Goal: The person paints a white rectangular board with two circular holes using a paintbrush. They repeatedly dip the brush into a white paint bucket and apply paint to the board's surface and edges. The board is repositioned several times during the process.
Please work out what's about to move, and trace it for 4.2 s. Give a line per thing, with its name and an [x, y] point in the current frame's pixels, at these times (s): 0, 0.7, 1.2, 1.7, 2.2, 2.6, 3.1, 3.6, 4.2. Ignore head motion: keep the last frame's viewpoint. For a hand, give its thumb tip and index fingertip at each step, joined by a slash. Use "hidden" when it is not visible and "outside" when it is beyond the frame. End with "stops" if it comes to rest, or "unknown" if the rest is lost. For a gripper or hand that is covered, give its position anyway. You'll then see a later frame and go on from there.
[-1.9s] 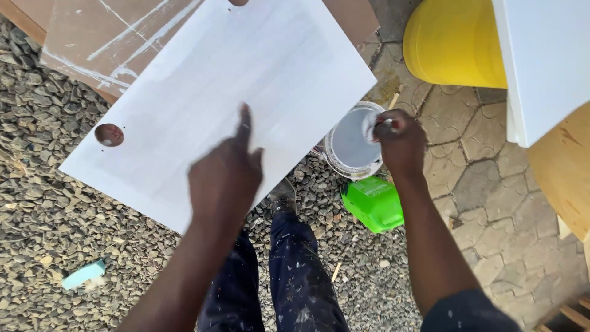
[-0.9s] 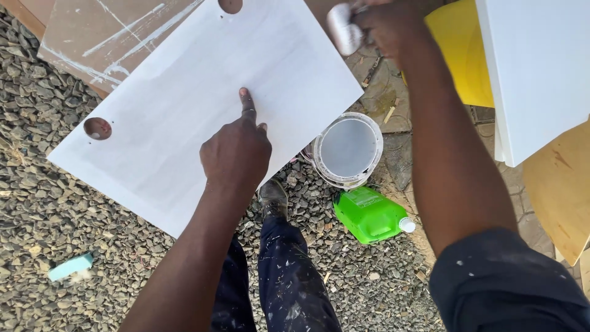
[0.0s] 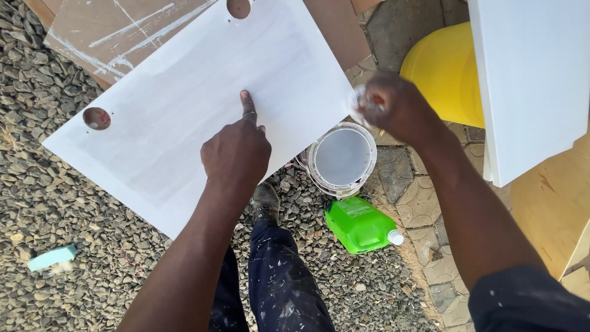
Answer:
white cloth paint pad: [360, 103] [361, 151] [351, 162] [326, 186] [362, 95] [365, 150] [338, 143] [338, 143] [329, 157]
left hand: [259, 131]/[244, 101] [325, 198]/[328, 191] [322, 183]/[313, 173] [304, 168]/[311, 169] [316, 176]/[314, 175] [313, 173]/[308, 170] [313, 176]/[308, 166] [311, 173]/[307, 167] [312, 175]/[312, 168]
right hand: [362, 110]/[368, 106] [376, 155]/[364, 149] [355, 164]/[358, 159] [329, 179]/[329, 183] [371, 98]/[366, 92] [374, 148]/[372, 150] [335, 143]/[341, 135] [335, 143]/[338, 136] [337, 159]/[334, 153]

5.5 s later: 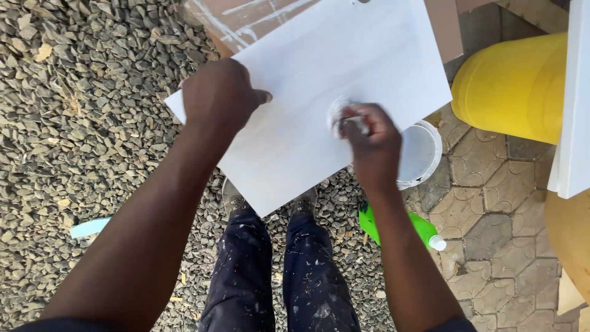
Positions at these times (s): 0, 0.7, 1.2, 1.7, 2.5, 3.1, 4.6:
white cloth paint pad: [342, 118] [286, 149] [336, 121] [423, 47] [434, 37] [291, 123] [401, 146]
left hand: [271, 98]/[238, 107] [273, 93]/[246, 90] [274, 94]/[250, 88] [270, 92]/[243, 84] [257, 87]/[249, 80] [257, 83]/[252, 76] [390, 195]/[384, 186]
right hand: [348, 123]/[348, 106] [286, 155]/[283, 142] [333, 120]/[334, 118] [439, 29]/[434, 37] [441, 24]/[443, 43] [298, 125]/[293, 116] [398, 148]/[392, 149]

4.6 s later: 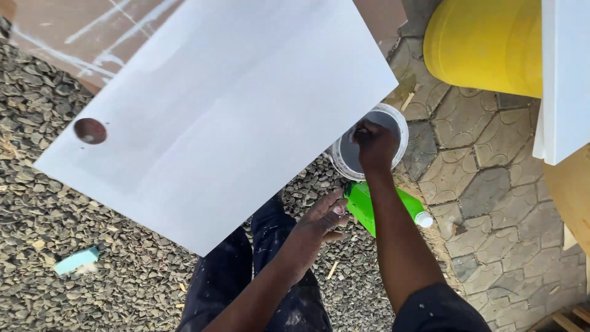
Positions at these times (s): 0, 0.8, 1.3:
white cloth paint pad: [360, 133] [358, 130] [349, 141]
left hand: [338, 209]/[340, 189] [336, 198]/[334, 182] [336, 172]/[329, 161]

